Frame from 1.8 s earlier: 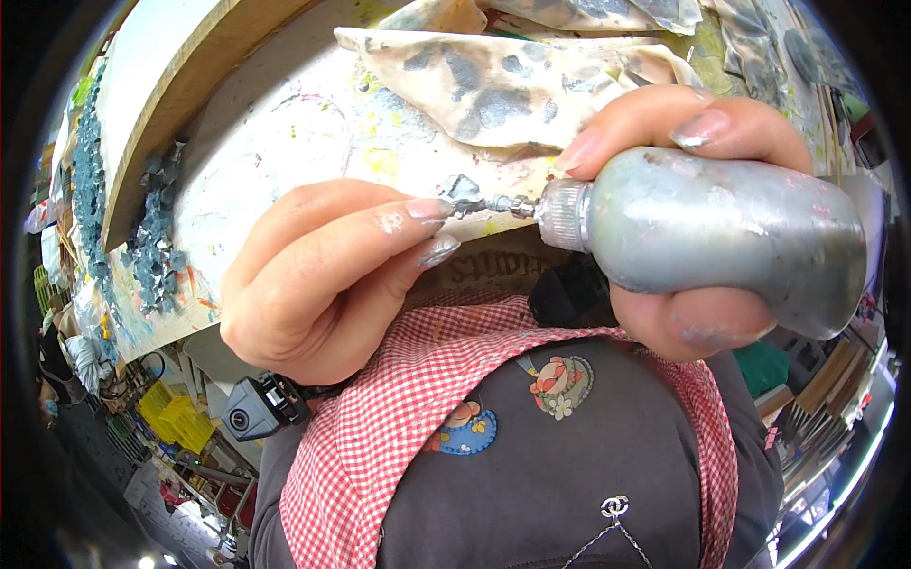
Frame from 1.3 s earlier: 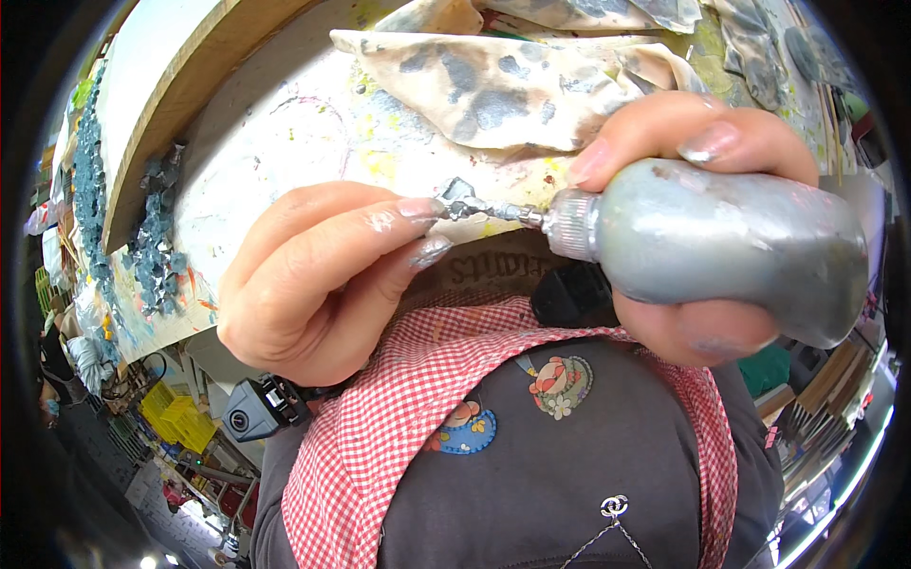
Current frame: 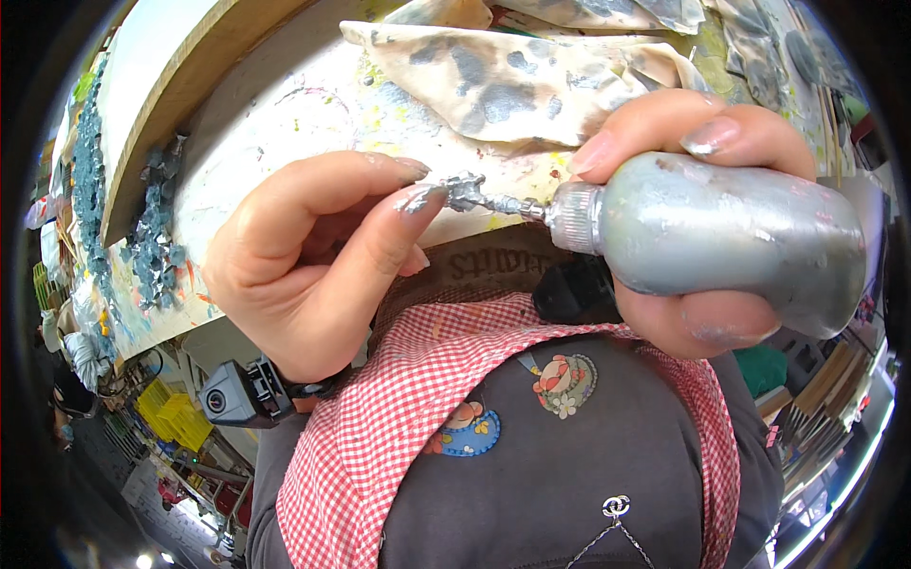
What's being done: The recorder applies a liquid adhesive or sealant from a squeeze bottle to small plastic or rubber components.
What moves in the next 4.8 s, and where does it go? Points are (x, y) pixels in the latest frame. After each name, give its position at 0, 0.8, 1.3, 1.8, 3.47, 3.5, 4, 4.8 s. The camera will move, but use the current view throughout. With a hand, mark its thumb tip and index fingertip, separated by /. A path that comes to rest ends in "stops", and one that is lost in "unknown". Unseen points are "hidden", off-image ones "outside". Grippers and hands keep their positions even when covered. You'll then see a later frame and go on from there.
silver squeeze bottle with needle tip: (715, 232) (739, 232) (732, 228) (724, 230) (754, 239) (754, 237) (749, 243) (827, 274)
small blue-gray plastic component: (461, 191) (459, 198) (453, 200) (455, 197) (473, 187) (474, 186) (488, 186) hidden
left hand: (399, 203)/(400, 171) (399, 206)/(401, 177) (402, 214)/(397, 179) (401, 211)/(401, 184) (430, 214)/(422, 171) (431, 213)/(424, 169) (457, 223)/(456, 176) (109, 270)/(89, 260)
right hand: (763, 376)/(749, 122) (757, 364)/(755, 119) (762, 346)/(756, 108) (726, 384)/(744, 144) (781, 373)/(774, 148) (778, 368)/(775, 145) (764, 362)/(771, 157) (853, 332)/(821, 179)

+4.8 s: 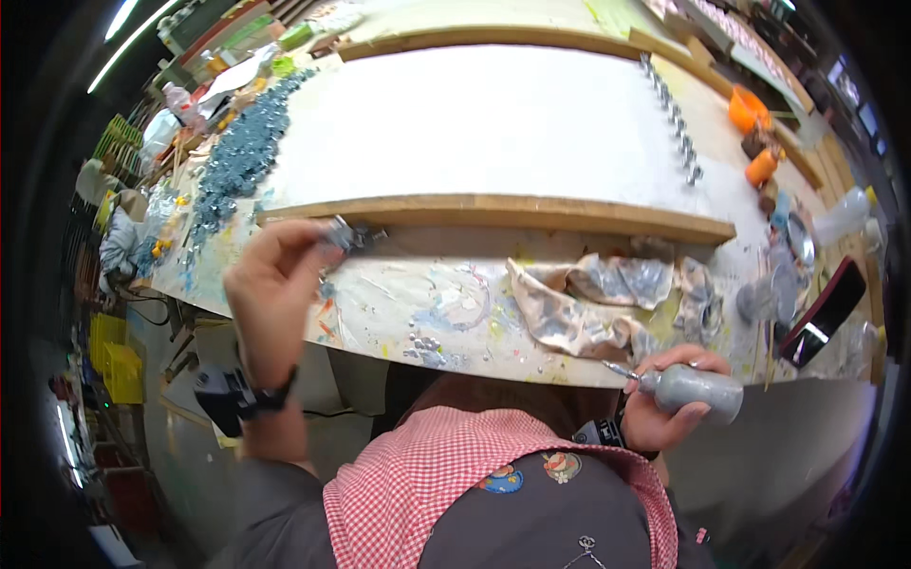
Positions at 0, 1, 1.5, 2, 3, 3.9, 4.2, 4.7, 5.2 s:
silver squeeze bottle with needle tip: (693, 391) (730, 423) (736, 434) (737, 432) (745, 427) (726, 460) (686, 465) (111, 321) hidden
small blue-gray plastic component: (339, 235) (602, 135) hidden hidden (697, 186) stops
left hand: (335, 254)/(332, 237) (584, 148)/(581, 139) (657, 175)/(648, 165) (660, 174)/(654, 165) unknown
right hand: (706, 409)/(700, 353) (741, 434)/(740, 397) (742, 444)/(741, 407) (744, 447)/(742, 405) (743, 430)/(746, 404) (723, 465)/(733, 440) (658, 428)/(732, 442) (445, 318)/(459, 335) (320, 504)/(276, 459)

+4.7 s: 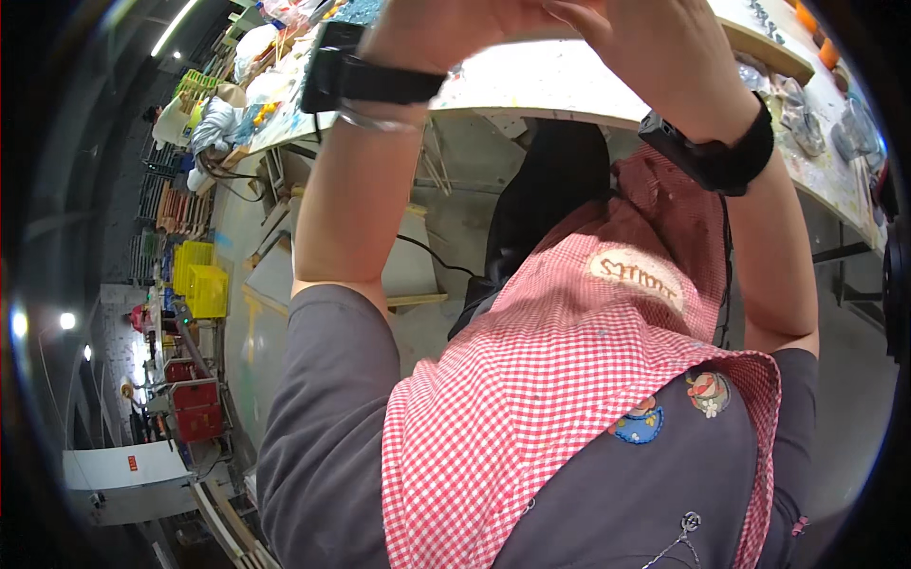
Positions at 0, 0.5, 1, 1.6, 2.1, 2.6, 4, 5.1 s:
silver squeeze bottle with needle tip: outside (150, 35) (163, 56) (190, 50) (196, 42) (212, 32) (767, 130) (784, 119)
left hand: outside (132, 42)/(153, 13) (144, 67)/(161, 47) (171, 58)/(189, 38) (177, 52)/(195, 31) (193, 39)/(213, 18) (487, 66)/(464, 63) (619, 96)/(630, 70)
right hand: outside (388, 263)/(351, 223) (396, 297)/(326, 278) (421, 299)/(350, 282) (407, 265)/(326, 217) (410, 265)/(336, 225) (753, 137)/(795, 115) (786, 118)/(791, 106)

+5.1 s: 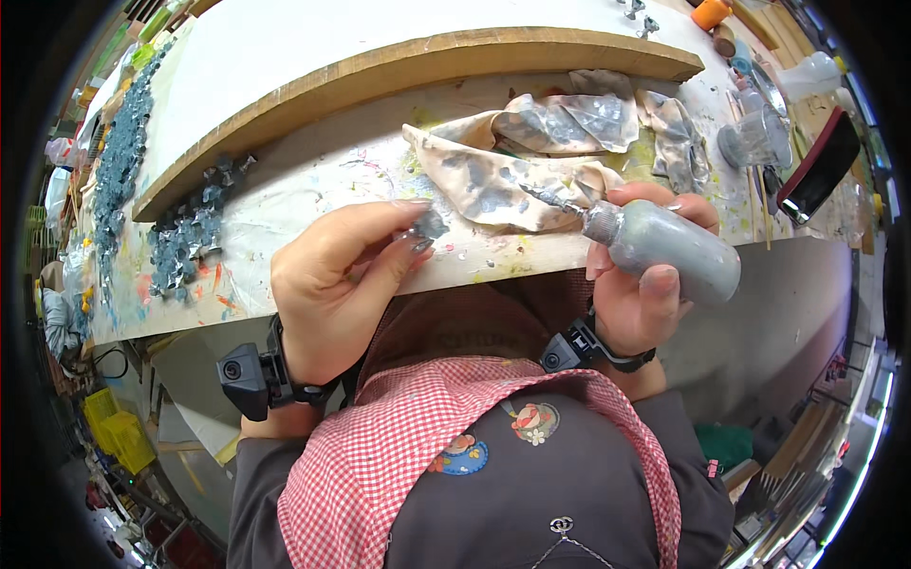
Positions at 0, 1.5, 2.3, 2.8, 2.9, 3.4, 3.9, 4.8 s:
silver squeeze bottle with needle tip: (666, 249) (605, 256) (601, 269) (605, 267) (606, 267) (610, 273) (608, 267) (596, 265)
small blue-gray plastic component: (428, 226) (455, 249) (455, 244) (458, 248) stops
left hand: (404, 246)/(410, 207) (413, 257)/(431, 236) (414, 265)/(430, 245) (411, 270)/(439, 253) (410, 271)/(438, 255) (417, 266)/(433, 255) (413, 266)/(431, 251) (414, 264)/(431, 239)
right hand: (674, 276)/(678, 197) (678, 331)/(627, 198) (658, 355)/(633, 194) (658, 361)/(618, 208) (666, 348)/(628, 192) (660, 361)/(620, 211) (660, 352)/(630, 204) (623, 332)/(602, 183)

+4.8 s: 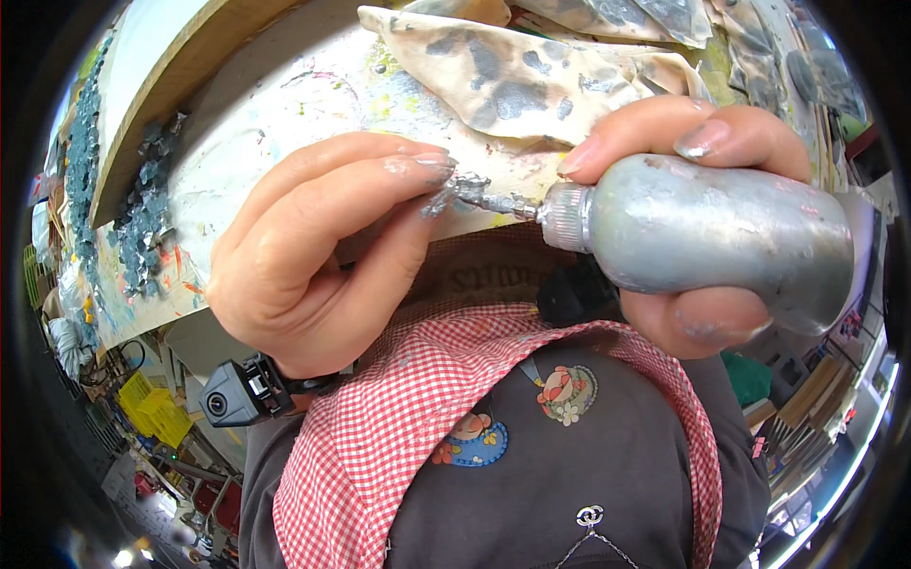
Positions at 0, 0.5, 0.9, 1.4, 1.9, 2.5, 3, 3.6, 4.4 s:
silver squeeze bottle with needle tip: (707, 232) (710, 222) (727, 225) (717, 230) (736, 236) (719, 248) (743, 239) (730, 227) (738, 243)
small blue-gray plastic component: (467, 188) (465, 188) (463, 193) (461, 200) (462, 201) (459, 200) (440, 182) (443, 183) (459, 183)
left hand: (401, 209)/(419, 172) (401, 209)/(418, 172) (395, 207)/(409, 171) (388, 206)/(404, 173) (392, 207)/(409, 173) (403, 211)/(406, 161) (394, 213)/(387, 207) (396, 211)/(391, 205) (398, 212)/(408, 194)
right hand: (735, 355)/(713, 90) (775, 348)/(706, 95) (781, 350)/(750, 116) (757, 362)/(745, 114) (790, 349)/(780, 127) (769, 372)/(771, 139) (786, 343)/(778, 140) (770, 358)/(740, 122) (775, 376)/(772, 140)

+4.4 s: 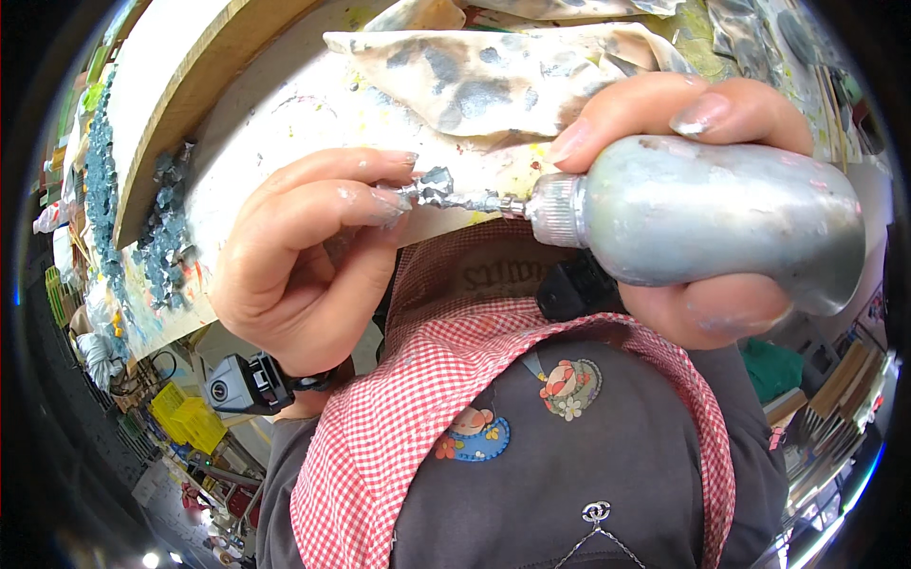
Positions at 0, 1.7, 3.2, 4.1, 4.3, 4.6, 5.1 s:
silver squeeze bottle with needle tip: (707, 215) (682, 189) (696, 222) (710, 233) (711, 244) (682, 223) (684, 214)
left hand: (381, 219)/(379, 202) (395, 192)/(388, 167) (413, 234)/(396, 201) (388, 222)/(377, 191) (390, 205)/(383, 181) (402, 200)/(392, 182) (401, 203)/(392, 186)
right hand: (769, 368)/(731, 90) (776, 345)/(681, 57) (766, 385)/(743, 97) (781, 376)/(748, 119) (774, 400)/(765, 140) (742, 391)/(717, 93) (734, 379)/(699, 90)

